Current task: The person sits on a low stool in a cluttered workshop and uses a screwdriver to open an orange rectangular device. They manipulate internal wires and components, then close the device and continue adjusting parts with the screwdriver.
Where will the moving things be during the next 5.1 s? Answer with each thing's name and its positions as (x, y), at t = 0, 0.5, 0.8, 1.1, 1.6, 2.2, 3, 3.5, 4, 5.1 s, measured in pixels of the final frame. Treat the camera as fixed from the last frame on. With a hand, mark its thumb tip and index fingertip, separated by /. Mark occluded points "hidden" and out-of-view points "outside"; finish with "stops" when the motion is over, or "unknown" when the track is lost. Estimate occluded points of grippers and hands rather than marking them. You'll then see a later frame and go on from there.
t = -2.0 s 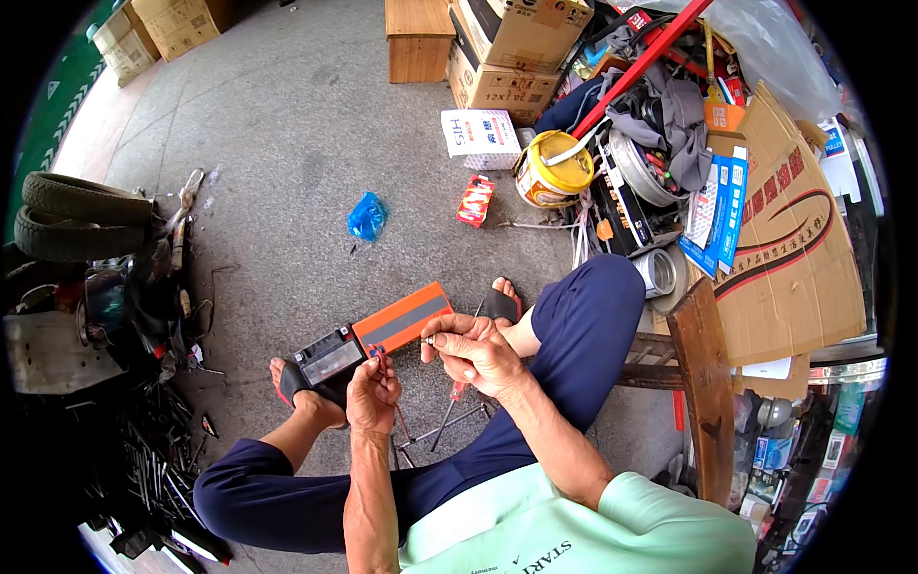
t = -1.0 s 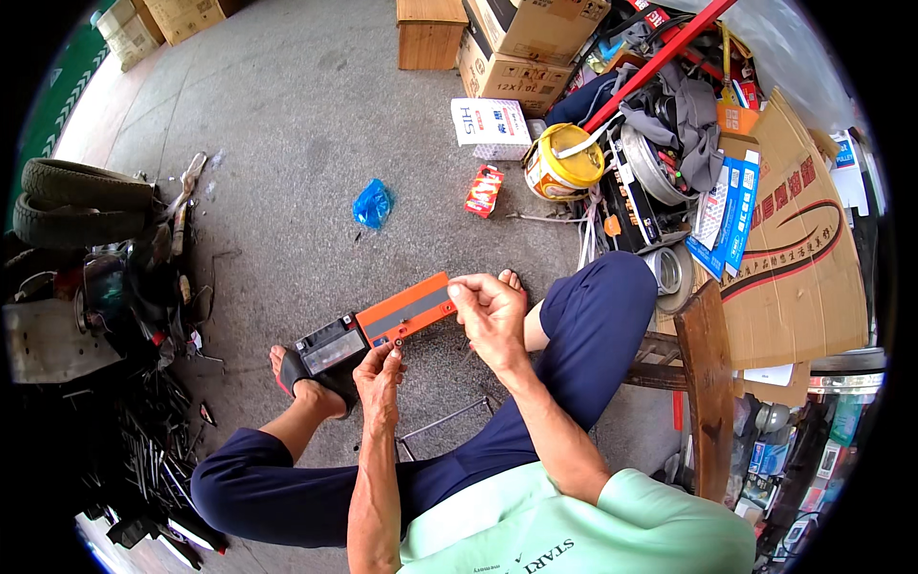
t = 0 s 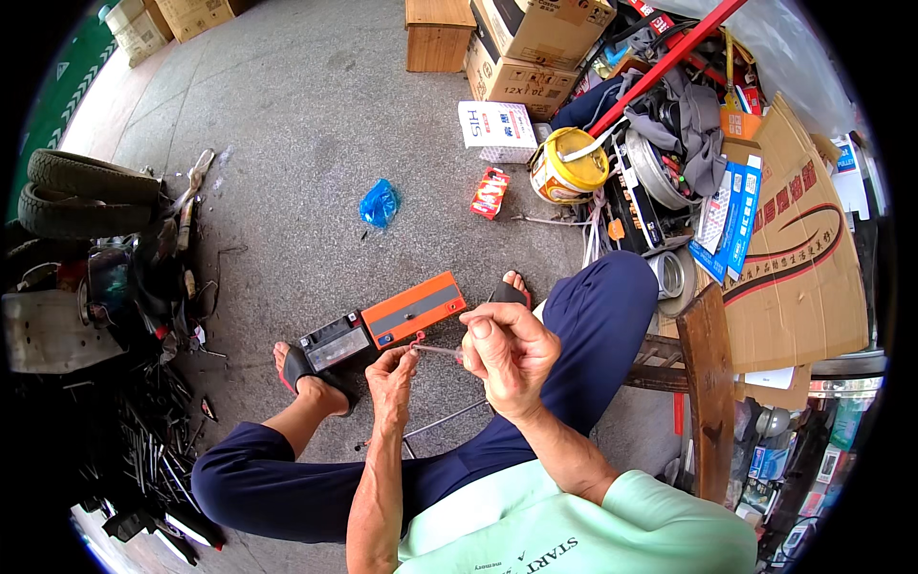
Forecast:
red-handled screwdriver: (456, 353) (474, 364) (507, 352) (528, 336) (523, 329) (520, 327) (511, 319) (486, 305) (481, 300) (505, 302)
red wire with ring terminal: (412, 347) (410, 350) (428, 341) (465, 327) (457, 335) (435, 412) (440, 413) (439, 416) (433, 414) (454, 327)
left hand: (415, 351)/(414, 349) (414, 353)/(412, 346) (435, 350)/(431, 335) (466, 338)/(466, 323) (464, 329)/(460, 315) (464, 328)/(461, 316) (464, 327)/(460, 314) (461, 330)/(460, 318) (453, 336)/(450, 317) (462, 322)/(458, 318)
right hand: (477, 323)/(468, 320) (457, 357)/(465, 339) (524, 359)/(537, 322) (543, 347)/(552, 325) (540, 337)/(545, 328) (539, 334)/(542, 325) (532, 328)/(528, 316) (503, 307)/(502, 285) (494, 309)/(495, 299) (524, 302)/(527, 295)

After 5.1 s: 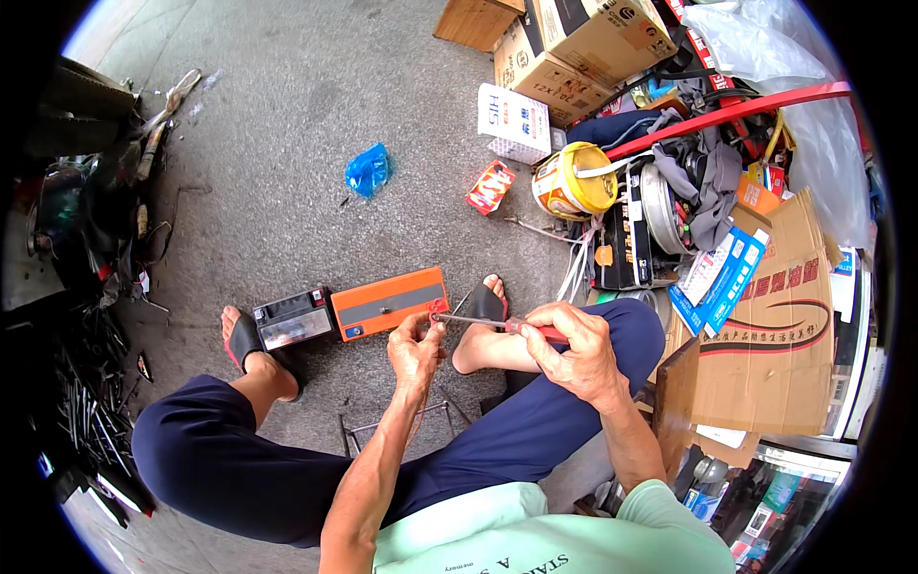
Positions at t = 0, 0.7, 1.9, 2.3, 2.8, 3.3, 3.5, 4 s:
red wire with ring terminal: (429, 327) (421, 329) (419, 330) (436, 324) (409, 384) (407, 374) (403, 382) (398, 387)
left hand: (439, 324)/(434, 318) (435, 325)/(432, 317) (426, 323)/(425, 313) (440, 326)/(437, 310) (449, 311)/(448, 296) (449, 305)/(444, 306) (444, 311)/(440, 314) (443, 325)/(435, 332)
right hand: (530, 330)/(536, 324) (525, 331)/(533, 325) (516, 333)/(524, 326) (523, 333)/(530, 328) (545, 310)/(548, 312) (538, 316)/(543, 315) (529, 327)/(532, 320) (532, 352)/(531, 338)

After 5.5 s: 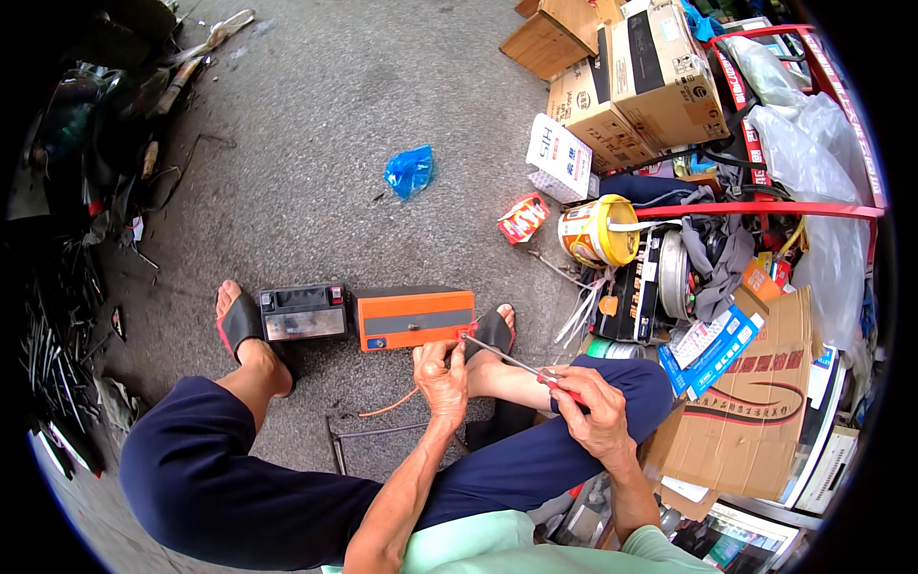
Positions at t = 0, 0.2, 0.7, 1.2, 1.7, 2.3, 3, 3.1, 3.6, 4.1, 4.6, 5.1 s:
red-handled screwdriver: (539, 375) (538, 375) (542, 377) (542, 373) (542, 373) (539, 370) (526, 360) (527, 358) (529, 362) (524, 356) (523, 351) (531, 348)
red wire with ring terminal: (402, 402) (412, 413) (409, 406) (409, 403) (411, 405) (418, 410) (412, 423) (409, 424) (448, 340) (421, 430) (414, 426) (446, 332)
left hand: (461, 348)/(456, 347) (461, 349)/(454, 349) (466, 351)/(462, 343) (461, 354)/(461, 343) (461, 352)/(460, 342) (464, 351)/(460, 343) (453, 352)/(450, 347) (448, 355)/(446, 349) (439, 369)/(443, 350) (445, 343)/(441, 345) stops
right hand: (559, 392)/(562, 381) (559, 392)/(562, 381) (566, 394)/(572, 385) (565, 391)/(572, 381) (564, 389)/(571, 380) (563, 388)/(568, 379) (543, 376)/(556, 362) (538, 368)/(558, 360) (532, 371)/(543, 360) (531, 377)/(546, 357) (523, 365)/(543, 347) (532, 350)/(553, 346)

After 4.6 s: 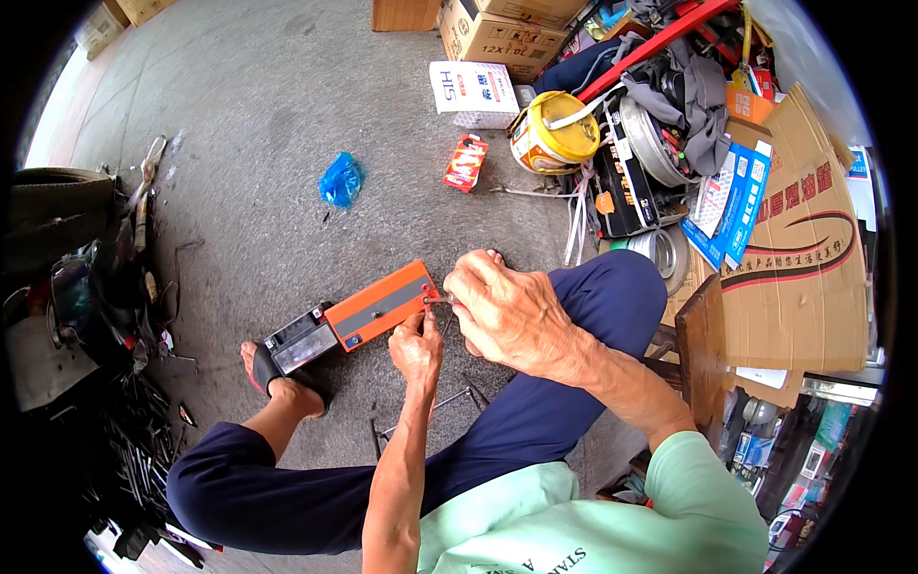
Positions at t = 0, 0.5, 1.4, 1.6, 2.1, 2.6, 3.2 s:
red wire with ring terminal: (433, 402) (426, 304) (422, 303) (422, 306) (424, 304) (422, 320) (420, 332)
left hand: (429, 315)/(426, 316) (427, 315)/(423, 316) (422, 315)/(416, 317) (422, 317)/(417, 317) (424, 314)/(418, 315) (427, 335)/(423, 332) (425, 357)/(422, 349)
right hand: (451, 313)/(462, 288) (455, 295)/(474, 283) (460, 287)/(475, 271) (466, 293)/(475, 273) (456, 288)/(471, 265) (454, 290)/(472, 267) (454, 295)/(467, 274)

